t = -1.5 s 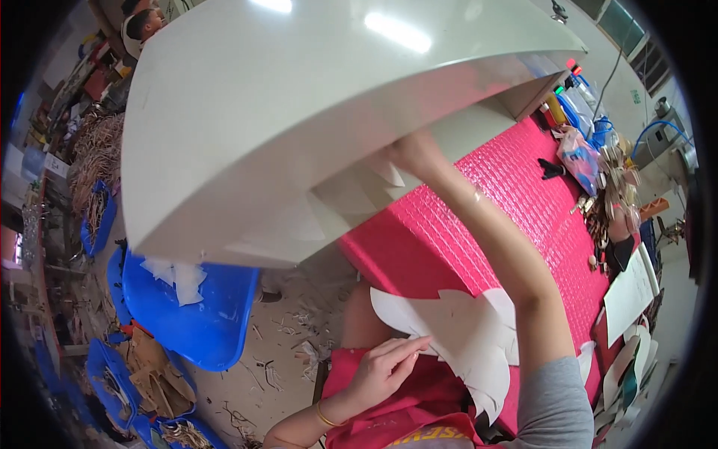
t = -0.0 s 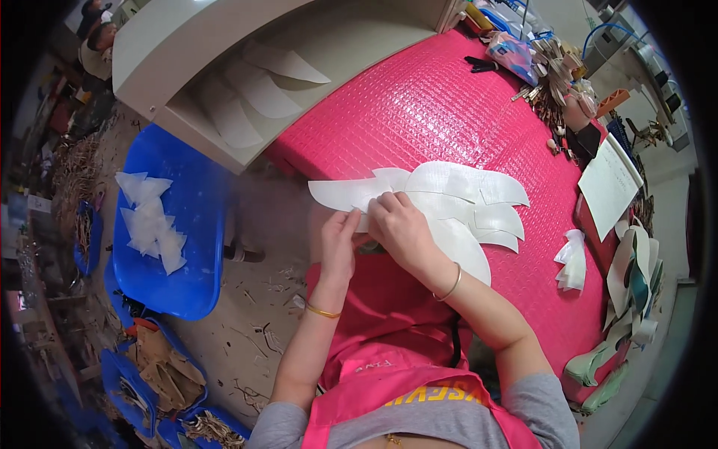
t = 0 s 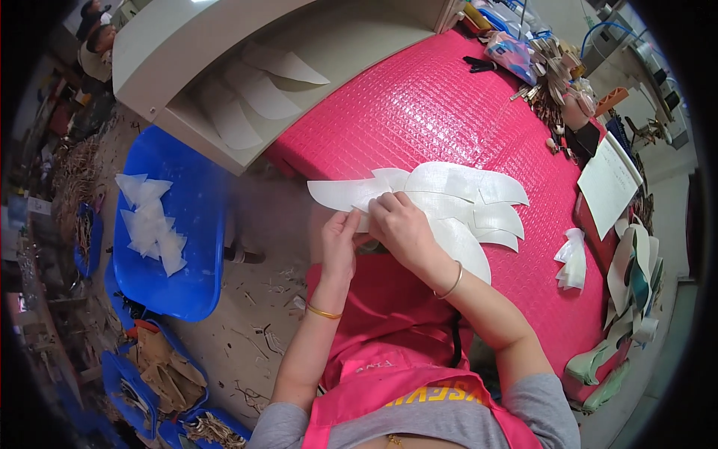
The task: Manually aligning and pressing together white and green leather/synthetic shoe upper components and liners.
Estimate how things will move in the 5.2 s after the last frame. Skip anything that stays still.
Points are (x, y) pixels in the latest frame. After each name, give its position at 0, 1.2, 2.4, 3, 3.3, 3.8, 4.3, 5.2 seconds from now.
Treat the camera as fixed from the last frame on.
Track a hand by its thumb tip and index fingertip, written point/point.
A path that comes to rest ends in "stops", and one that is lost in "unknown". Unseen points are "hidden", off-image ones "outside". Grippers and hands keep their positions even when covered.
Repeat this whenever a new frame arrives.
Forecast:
white wing-shaped liner piece: (286, 65) (286, 65) (309, 89) (291, 62) stops
white wing-shaped liner piece: (438, 236) (630, 264) (331, 75) (322, 45) stops
white wing-shaped liner piece: hidden (472, 194) hidden (450, 184) (448, 185) (555, 102) (418, 100) (356, 45)
stack of white liner sheets: (443, 202) (442, 174) (423, 181) (423, 181) (432, 187) (443, 182) (429, 199) (429, 199)
left hand: (353, 211)/(364, 209) (440, 216)/(438, 185) (292, 101)/(299, 84) (378, 186)/(382, 167) (402, 203)/(388, 169) (441, 203)/(452, 166) (416, 83)/(419, 84) (295, 201)/(294, 184)
right hand: (377, 223)/(376, 215) (660, 282)/(661, 264) (297, 33)/(298, 24) (410, 149)/(393, 137) (420, 158)/(412, 155) (595, 74)/(584, 61) (462, 139)/(449, 129) (372, 40)/(367, 28)

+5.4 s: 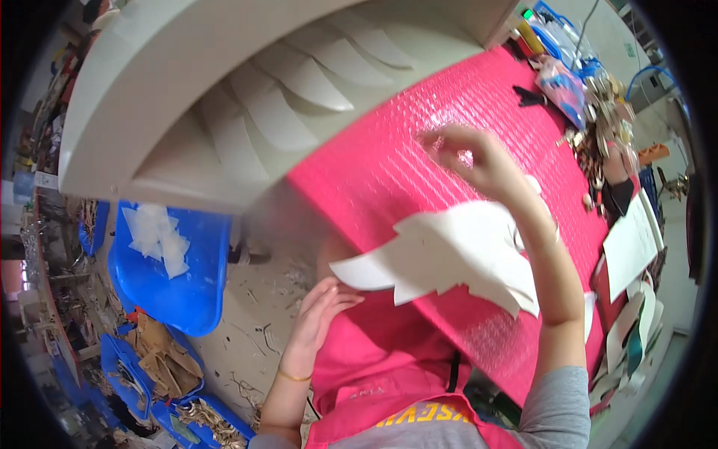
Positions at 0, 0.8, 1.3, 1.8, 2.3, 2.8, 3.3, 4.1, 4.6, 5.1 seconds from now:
white wing-shaped liner piece: (466, 241) (571, 200) (541, 197) (444, 49) (410, 42) (410, 33) stops
white wing-shaped liner piece: hidden hidden hidden (480, 250) (480, 250) (480, 250) (475, 260) (485, 264) (522, 229) (478, 222)
stack of white liner sheets: (449, 258) (495, 256) (480, 256) (480, 256) (480, 256) (480, 256) (487, 255) (495, 267) (496, 268) (479, 250)
left hand: (335, 293)/(343, 278) (447, 293)/(450, 271) (485, 205)/(493, 183) (408, 29)/(405, 32) (389, 49)/(373, 32) (393, 140)/(404, 125) (442, 254)/(431, 205) (466, 280)/(466, 222) (481, 276)/(487, 236) (504, 273)/(512, 252)
right hand: (433, 167)/(417, 138) (620, 195)/(613, 191) (558, 250)/(552, 238) (486, 80)/(481, 80) (434, 52)/(429, 50) (476, 165)/(474, 158) (452, 233)/(447, 209) (469, 240)/(468, 231) (577, 216)/(573, 210) (602, 201)/(605, 187)

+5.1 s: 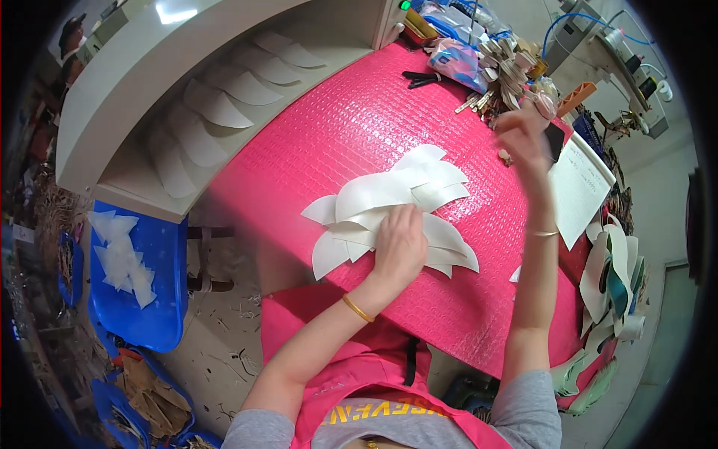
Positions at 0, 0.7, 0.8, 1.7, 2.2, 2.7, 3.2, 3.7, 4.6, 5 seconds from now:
white wing-shaped liner piece: (379, 193) (428, 187) (440, 187) (454, 168) (417, 174) (397, 188) (403, 185) (464, 163) (392, 129) (343, 40)
stack of white liner sheets: (387, 219) (410, 226) (404, 233) (404, 233) (404, 233) (404, 233) (404, 233) (377, 227) (394, 230) (394, 230)
left hand: (421, 236)/(424, 214) (428, 146)/(421, 142) (434, 141)/(427, 132) (423, 181)/(426, 176) (409, 184)/(412, 177) (407, 192)/(409, 177) (405, 189)/(400, 173) (416, 216)/(420, 194) (388, 132)/(391, 120) (322, 32)/(320, 31)
right hand: (509, 140)/(509, 126) (470, 188)/(472, 185) (475, 188)/(477, 182) (425, 192)/(428, 176) (417, 198)/(413, 185) (415, 200)/(421, 196) (419, 196)/(423, 182) (445, 180)/(448, 183) (422, 160)/(408, 158) (364, 54)/(361, 55)

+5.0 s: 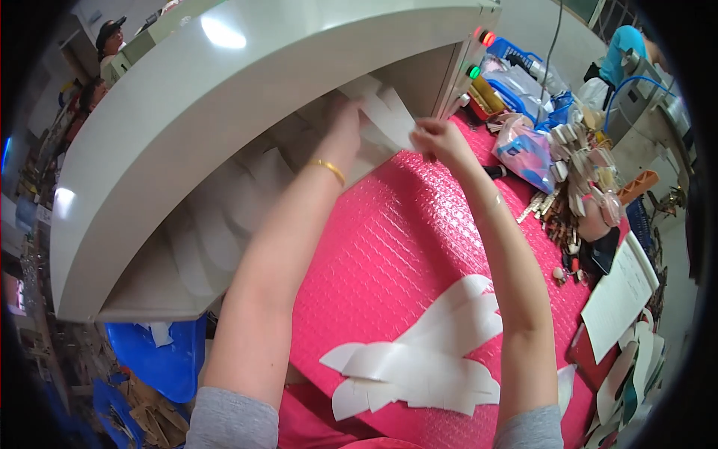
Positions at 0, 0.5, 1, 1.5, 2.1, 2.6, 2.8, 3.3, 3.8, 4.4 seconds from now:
stack of white liner sheets: (421, 365) (421, 365) (421, 365) (435, 365) (170, 385) (190, 348) (190, 369) hidden hidden hidden
white notepad: (618, 295) (618, 295) (618, 295) (618, 295) (618, 295) (618, 295) (613, 288) (627, 291) (653, 286) (653, 286)
white and green shoe upper: hidden hidden hidden hidden hidden hidden hidden hidden (629, 291) (572, 327)
left hand: (362, 99)/(359, 96) (347, 210)/(362, 194) (317, 381)/(319, 366) (383, 383)/(367, 340) (166, 403)/(171, 391) (171, 356)/(171, 345) (178, 368)/(177, 355) (278, 417)/(302, 404) (400, 434)/(435, 423) (553, 372)/(571, 368)
right hand: (411, 135)/(408, 134) (424, 118)/(430, 114) (464, 102)/(477, 90) (429, 336)/(429, 314) (431, 429)/(426, 419) (577, 356)/(582, 344) (625, 303)/(634, 306) (654, 300)/(653, 297) (631, 302)/(633, 298) (575, 361)/(596, 330)

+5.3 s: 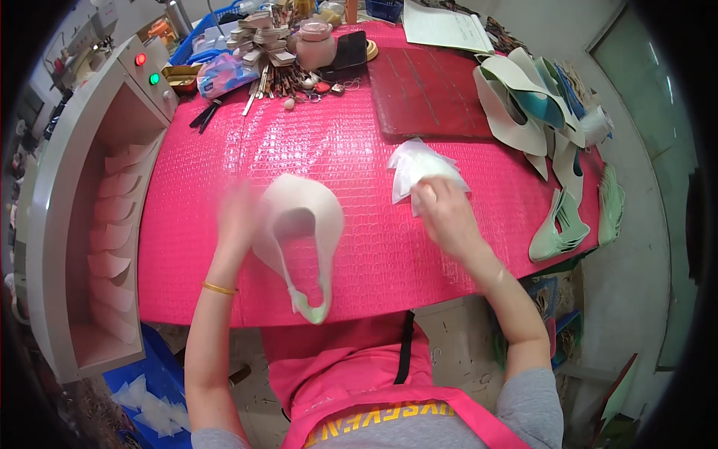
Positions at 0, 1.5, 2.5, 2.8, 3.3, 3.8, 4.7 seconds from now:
white and green shoe upper: (298, 230) (298, 230) (298, 230) (298, 230) (300, 243) (309, 316) (306, 319)
translucent triangular toe liner: hidden (428, 177) (533, 147) (411, 191) (329, 172) (257, 291) (262, 285)
left hand: (276, 211)/(274, 199) (408, 210)/(412, 205) (431, 199)/(431, 180) (410, 183)/(400, 190) (271, 210)/(253, 222) (275, 297)/(277, 297) (272, 293)/(269, 304)
right hand: (425, 208)/(419, 193) (425, 192)/(428, 191) (559, 157)/(557, 160) (435, 228)/(439, 205) (333, 188)/(325, 202) (306, 268)/(316, 276) (327, 257)/(344, 247)

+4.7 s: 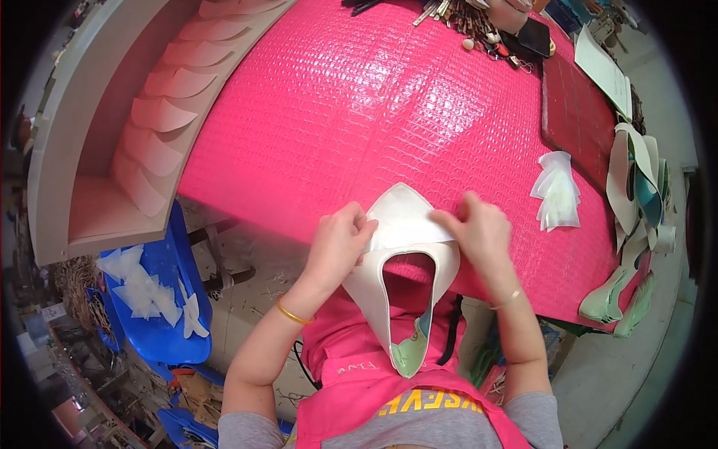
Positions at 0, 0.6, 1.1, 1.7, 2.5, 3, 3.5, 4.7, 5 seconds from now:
white wing-shaped liner piece: (149, 149) (149, 149) (149, 149) (149, 149) (149, 149) (142, 149) (267, 277) (568, 171) (567, 172)
white and green shoe upper: (402, 269) (392, 272) (410, 269) (407, 272) (431, 145) (411, 152) (508, 107) stops
translucent triangular toe liner: (402, 220) (392, 214) (409, 214) (405, 209) (433, 100) (426, 98) (437, 77) stops
left hand: (373, 224)/(362, 234) (338, 251)/(325, 232) (403, 228)/(420, 199) (388, 252)/(396, 220) (178, 162)/(178, 152) (159, 158)/(159, 140) (306, 370)/(318, 361) (514, 120)/(542, 157) (553, 168)/(542, 182)
right hand: (446, 213)/(463, 211) (387, 277)/(366, 237) (438, 244)/(424, 214) (425, 219)/(442, 209) (485, 116)/(481, 106) (479, 166)/(475, 163) (271, 209)/(253, 226) (566, 183)/(596, 143) (552, 183)/(586, 139)

